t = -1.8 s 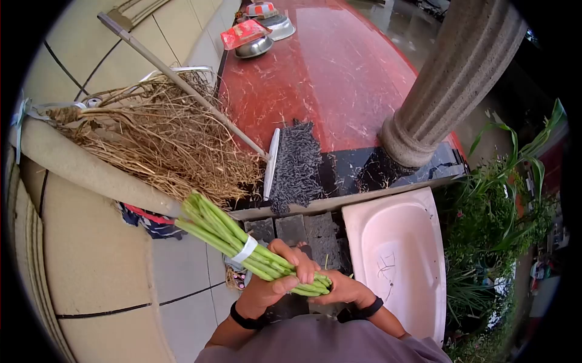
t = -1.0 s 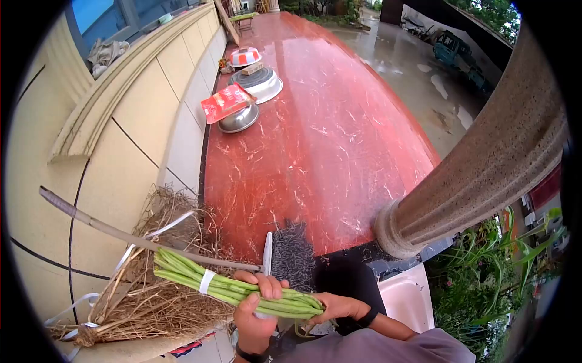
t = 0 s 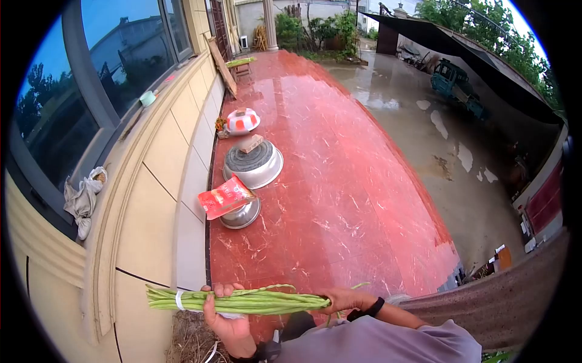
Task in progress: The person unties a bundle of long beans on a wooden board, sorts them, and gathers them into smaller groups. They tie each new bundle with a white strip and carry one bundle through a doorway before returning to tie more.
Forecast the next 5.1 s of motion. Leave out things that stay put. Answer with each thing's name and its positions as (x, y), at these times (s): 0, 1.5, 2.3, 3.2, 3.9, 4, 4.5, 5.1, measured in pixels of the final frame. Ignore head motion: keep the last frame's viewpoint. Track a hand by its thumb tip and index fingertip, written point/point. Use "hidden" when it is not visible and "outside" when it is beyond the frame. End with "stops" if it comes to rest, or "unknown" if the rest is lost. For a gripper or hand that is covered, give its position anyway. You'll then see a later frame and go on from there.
bundle of long beans tied with a white strip: (250, 302) (286, 71) (285, 54) (269, 43) (261, 37) stops
left hand: (210, 296)/(207, 289) (289, 67)/(288, 68) (286, 48)/(280, 51) (268, 42)/(267, 43) (261, 37)/(260, 37) stops
right hand: (320, 310)/(309, 299) (289, 80)/(287, 78) (292, 58)/(290, 57) (280, 35)/(278, 38) (269, 20)/(266, 22) (267, 21)/(264, 22) (272, 25)/(271, 27) (266, 36)/(263, 37)

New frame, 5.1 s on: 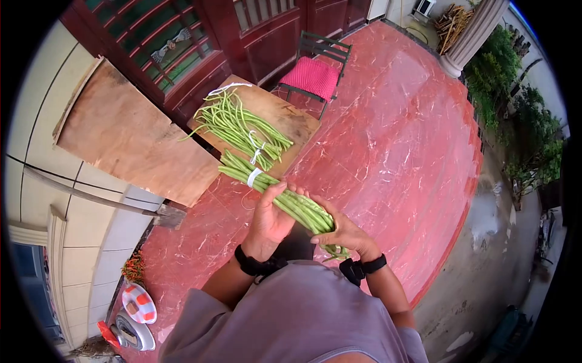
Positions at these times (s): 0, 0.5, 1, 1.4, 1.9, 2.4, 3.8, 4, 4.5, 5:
bundle of long beans tied with a white strip: (289, 201) (344, 111) (361, 93) (340, 90) (319, 87) (284, 89) (249, 131) (252, 131) (250, 129) (258, 126)
bunch of loose long beans: (262, 125) (262, 125) (262, 125) (262, 125) (262, 125) (262, 125) (271, 119) (274, 116) stops
left hand: (282, 182)/(283, 183) (310, 80)/(319, 83) (327, 90)/(329, 91) (318, 107)/(317, 109) (318, 124)/(317, 125) (305, 117)/(304, 118) (270, 144)/(270, 145) (278, 144)/(281, 149) (295, 115)/(296, 116) (295, 118)/(296, 122)
right hand: (313, 241)/(314, 196) (381, 123)/(368, 110) (394, 70)/(376, 72) (358, 52)/(343, 62) (316, 46)/(318, 61) (271, 55)/(272, 64) (274, 118)/(270, 123) (277, 114)/(274, 120) (257, 115)/(248, 123) (245, 109)/(242, 118)

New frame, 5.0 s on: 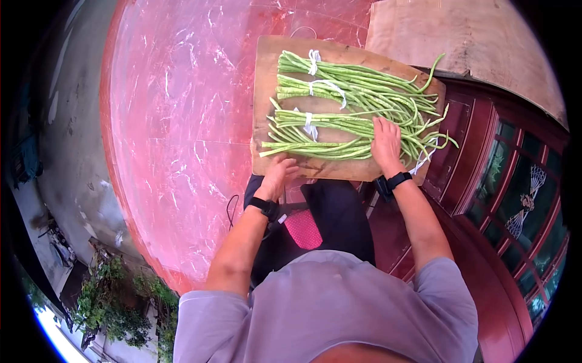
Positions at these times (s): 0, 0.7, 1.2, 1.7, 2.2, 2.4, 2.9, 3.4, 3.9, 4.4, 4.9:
bundle of long beans tied with a white strip: (346, 122) (350, 100) stops
bunch of loose long beans: (327, 151) (327, 151) (327, 151) (327, 151) (327, 151) (327, 151) (327, 151) (327, 151) (322, 148) (317, 166) (319, 165)
left hand: (291, 160)/(289, 157) (239, 273)/(237, 261) (232, 295)/(235, 288) (230, 306)/(232, 302) (250, 258)/(248, 255) (246, 244)/(241, 240) (300, 284)/(299, 275) (306, 179)/(311, 176) (313, 186)/(319, 186) (281, 177)/(298, 168) (278, 171)/(297, 173)
right hand: (378, 136)/(375, 118) (373, 267)/(374, 256) (371, 300)/(374, 298) (370, 270)/(371, 268) (363, 243)/(363, 240) (367, 231)/(367, 229) (361, 218)/(363, 214) (330, 174)/(329, 173) (325, 169)/(327, 168) (323, 185)/(325, 183) (323, 187)/(325, 184)

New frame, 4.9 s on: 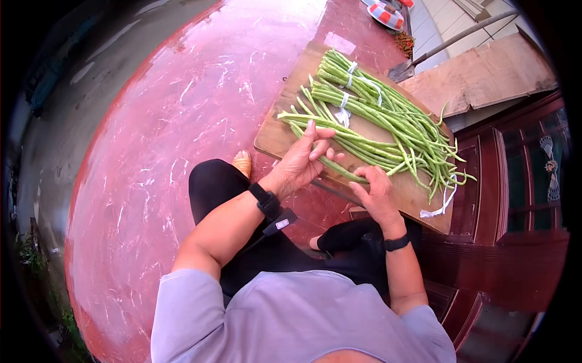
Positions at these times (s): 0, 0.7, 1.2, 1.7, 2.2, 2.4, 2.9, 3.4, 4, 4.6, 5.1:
bunch of loose long beans: (353, 150) (359, 157) (353, 150) (350, 155) (359, 157) (358, 160) (350, 158) (348, 155) (349, 155) (349, 164) (355, 155)
left hand: (307, 121)/(331, 132) (303, 125)/(317, 139) (309, 125)/(328, 134) (309, 119)/(331, 129) (296, 115)/(308, 134) (296, 117)/(306, 136) (304, 123)/(321, 131) (306, 122)/(321, 126) (327, 128)/(336, 123) (324, 125)/(327, 134) (315, 114)/(319, 126)
right hand: (356, 183)/(361, 176) (451, 178)/(448, 159) (361, 150)/(361, 137) (365, 165)/(365, 155) (427, 158)/(433, 154) (455, 168)/(459, 161) (373, 153)/(374, 135) (368, 139)/(373, 132) (366, 154)/(368, 151) (364, 173)/(369, 161) (402, 169)/(407, 160)

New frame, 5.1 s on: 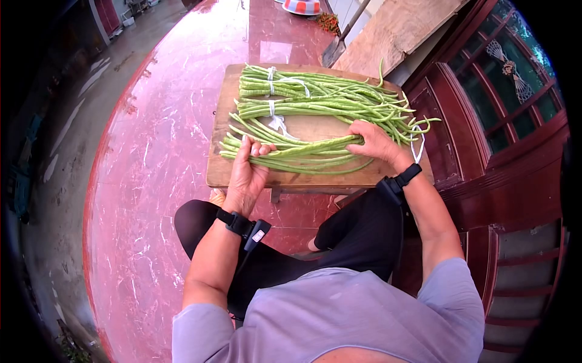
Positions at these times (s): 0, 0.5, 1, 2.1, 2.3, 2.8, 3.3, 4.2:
bunch of loose long beans: (300, 153) (298, 156) (298, 160) (288, 166) (284, 160) (283, 160) (283, 162) (303, 167)
left hand: (242, 135)/(249, 145) (230, 134)/(237, 141) (235, 136)/(241, 141) (240, 142)/(256, 148) (239, 137)/(257, 134) (241, 140)/(247, 123) (245, 149)/(247, 131) (233, 135)/(242, 148)
right hand: (350, 146)/(351, 135) (367, 126)/(365, 117) (397, 97)/(402, 83) (294, 150)/(293, 142) (303, 147)/(300, 138) (312, 152)/(308, 144) (309, 152)/(307, 148) (358, 138)/(362, 131)

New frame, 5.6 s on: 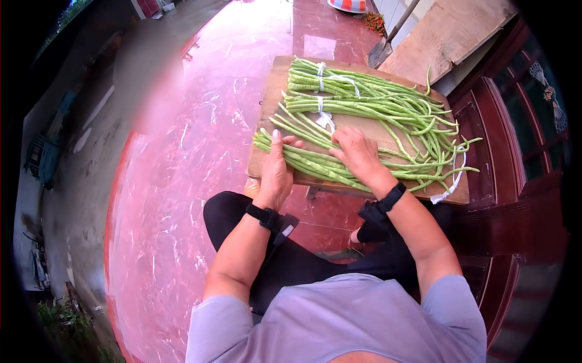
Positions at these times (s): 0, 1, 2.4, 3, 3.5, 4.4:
left hand: (274, 132)/(292, 139) (275, 130)/(293, 129) (279, 129)/(300, 125) (289, 133)/(290, 133) (285, 133)/(296, 133) (284, 134)/(287, 123)
right hand: (334, 151)/(339, 142) (341, 154)/(341, 145) (343, 159)/(340, 151) (341, 148)/(343, 138) (348, 142)/(346, 135) (357, 154)/(353, 148)

